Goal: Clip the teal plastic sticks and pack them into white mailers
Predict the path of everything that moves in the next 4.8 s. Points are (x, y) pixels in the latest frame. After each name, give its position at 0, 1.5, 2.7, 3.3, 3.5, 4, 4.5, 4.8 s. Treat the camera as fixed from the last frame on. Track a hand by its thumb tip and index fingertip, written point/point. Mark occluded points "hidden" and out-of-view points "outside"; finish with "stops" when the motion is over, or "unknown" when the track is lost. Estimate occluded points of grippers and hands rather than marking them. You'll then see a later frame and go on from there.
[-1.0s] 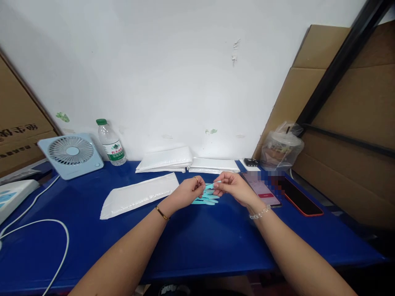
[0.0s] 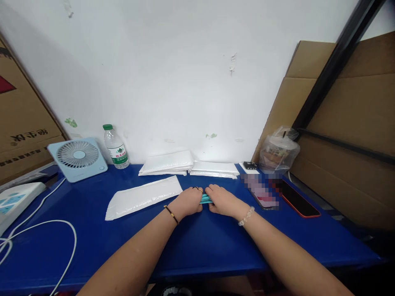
white padded mailer: (143, 197) (143, 197) (193, 205) (197, 199) (202, 187) (202, 191) (197, 208) (189, 212)
bunch of teal plastic sticks: (206, 199) (230, 240) outside (214, 208) (217, 185) hidden hidden hidden
left hand: (199, 204)/(202, 199) (237, 258)/(235, 249) (188, 185)/(193, 186) (202, 182)/(206, 174) (202, 180)/(206, 170) (200, 178)/(202, 171) (189, 183)/(202, 179) (179, 189)/(191, 187)
right hand: (212, 203)/(208, 198) (227, 214)/(229, 210) outside (196, 210)/(195, 200) (202, 194)/(197, 177) (202, 183)/(196, 179) (214, 212)/(209, 203) (206, 220)/(201, 215)

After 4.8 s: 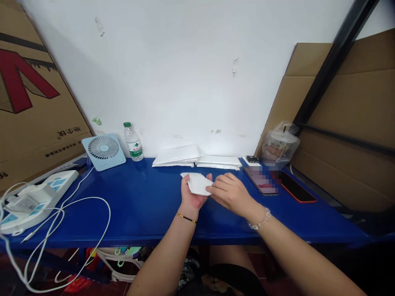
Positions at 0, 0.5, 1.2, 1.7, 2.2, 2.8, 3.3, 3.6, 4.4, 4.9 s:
white padded mailer: (199, 183) (186, 156) (176, 149) (180, 147) stops
white padded mailer: (220, 160) (220, 160) (215, 156) (225, 165) (203, 158) (212, 148) (177, 161) (178, 164) (186, 167) (160, 157)
bunch of teal plastic sticks: hidden hidden hidden hidden hidden (233, 172) (223, 178) (222, 184) (221, 181) (217, 179)
left hand: (189, 174)/(198, 173) (166, 158)/(161, 155) (165, 153)/(156, 148) (202, 166)/(207, 165) (193, 147)/(187, 141) (207, 138)/(201, 133) (160, 151)/(163, 149) (155, 156)/(162, 153) (166, 159)/(173, 156) (142, 149)/(150, 146)
right hand: (211, 194)/(207, 190) (206, 154)/(206, 158) (228, 164)/(225, 159) (236, 169)/(233, 167) (227, 166)/(219, 166) (224, 164)/(222, 171) (226, 167)/(227, 176) (218, 171)/(218, 175) (208, 179)/(208, 177) (218, 186)/(221, 185)

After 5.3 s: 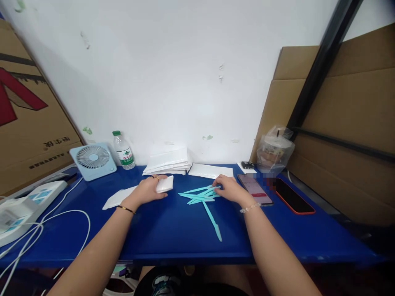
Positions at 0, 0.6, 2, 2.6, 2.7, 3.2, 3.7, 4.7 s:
teal plastic stick: (212, 220) (211, 212) (190, 206) stops
left hand: (167, 196)/(167, 176) (200, 198)/(203, 187) (190, 183)/(191, 186) (193, 187)/(194, 190) (192, 186)/(193, 188) (192, 189)/(193, 186) (195, 189)/(194, 192) (193, 191)/(192, 193)
right hand: (216, 189)/(214, 188) (221, 218)/(218, 214) (206, 194)/(204, 180) (204, 185)/(205, 185) (206, 182)/(208, 184) (205, 191)/(207, 191) (208, 188)/(211, 189) (210, 190)/(214, 190)

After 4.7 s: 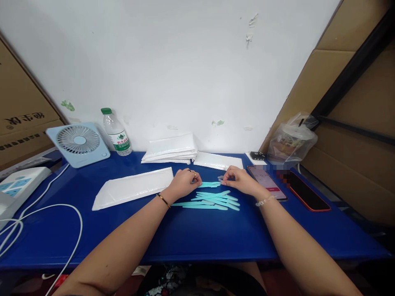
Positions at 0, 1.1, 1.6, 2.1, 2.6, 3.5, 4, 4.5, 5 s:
left hand: (202, 184)/(200, 186) (206, 183)/(208, 181) (201, 182)/(202, 175) (205, 195)/(203, 192) (196, 184)/(194, 184) (207, 187)/(204, 189) (204, 183)/(201, 185) (199, 187)/(201, 180) (206, 188)/(206, 190)
right hand: (221, 183)/(224, 183) (223, 187)/(226, 185) (226, 180)/(229, 179) (229, 198)/(229, 196) (227, 182)/(229, 182) (223, 188)/(225, 188) (224, 186)/(225, 186) (229, 202)/(229, 196) (222, 192)/(224, 191)

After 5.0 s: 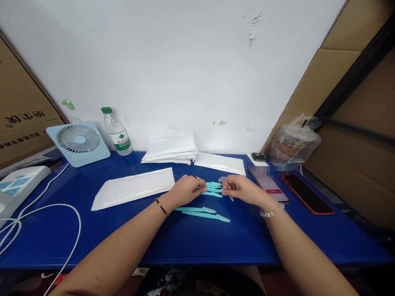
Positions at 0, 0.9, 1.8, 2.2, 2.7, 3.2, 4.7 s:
teal plastic stick: (206, 215) (206, 215) (209, 191) (207, 177) (209, 177) (211, 178) hidden
left hand: (208, 190)/(207, 191) (206, 187)/(207, 185) (209, 192)/(208, 191) (202, 178)/(203, 183) (201, 178)/(202, 182) (202, 180)/(204, 183) (205, 199)/(205, 194)
right hand: (223, 193)/(226, 193) (214, 193)/(217, 194) (219, 202)/(221, 202) (233, 174)/(230, 171) (228, 174)/(226, 176) (225, 176)/(222, 178) (229, 189)/(226, 185)

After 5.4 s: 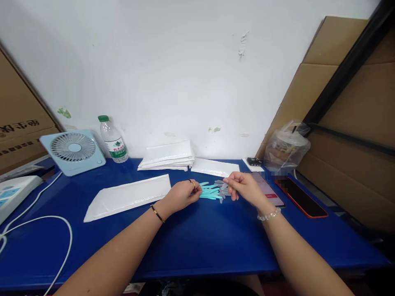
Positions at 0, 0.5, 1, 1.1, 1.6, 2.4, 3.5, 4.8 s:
left hand: (199, 193)/(199, 196) (195, 181)/(196, 185) (201, 195)/(198, 190) (200, 197)/(198, 193) (198, 189)/(197, 191) (199, 185)/(197, 188) (199, 195)/(197, 190) (199, 188)/(197, 191)
right hand: (225, 180)/(230, 187) (219, 186)/(218, 189) (225, 200)/(222, 202) (224, 194)/(222, 196) (227, 182)/(227, 185) (224, 179)/(225, 185) (232, 195)/(232, 195) (221, 188)/(220, 189)

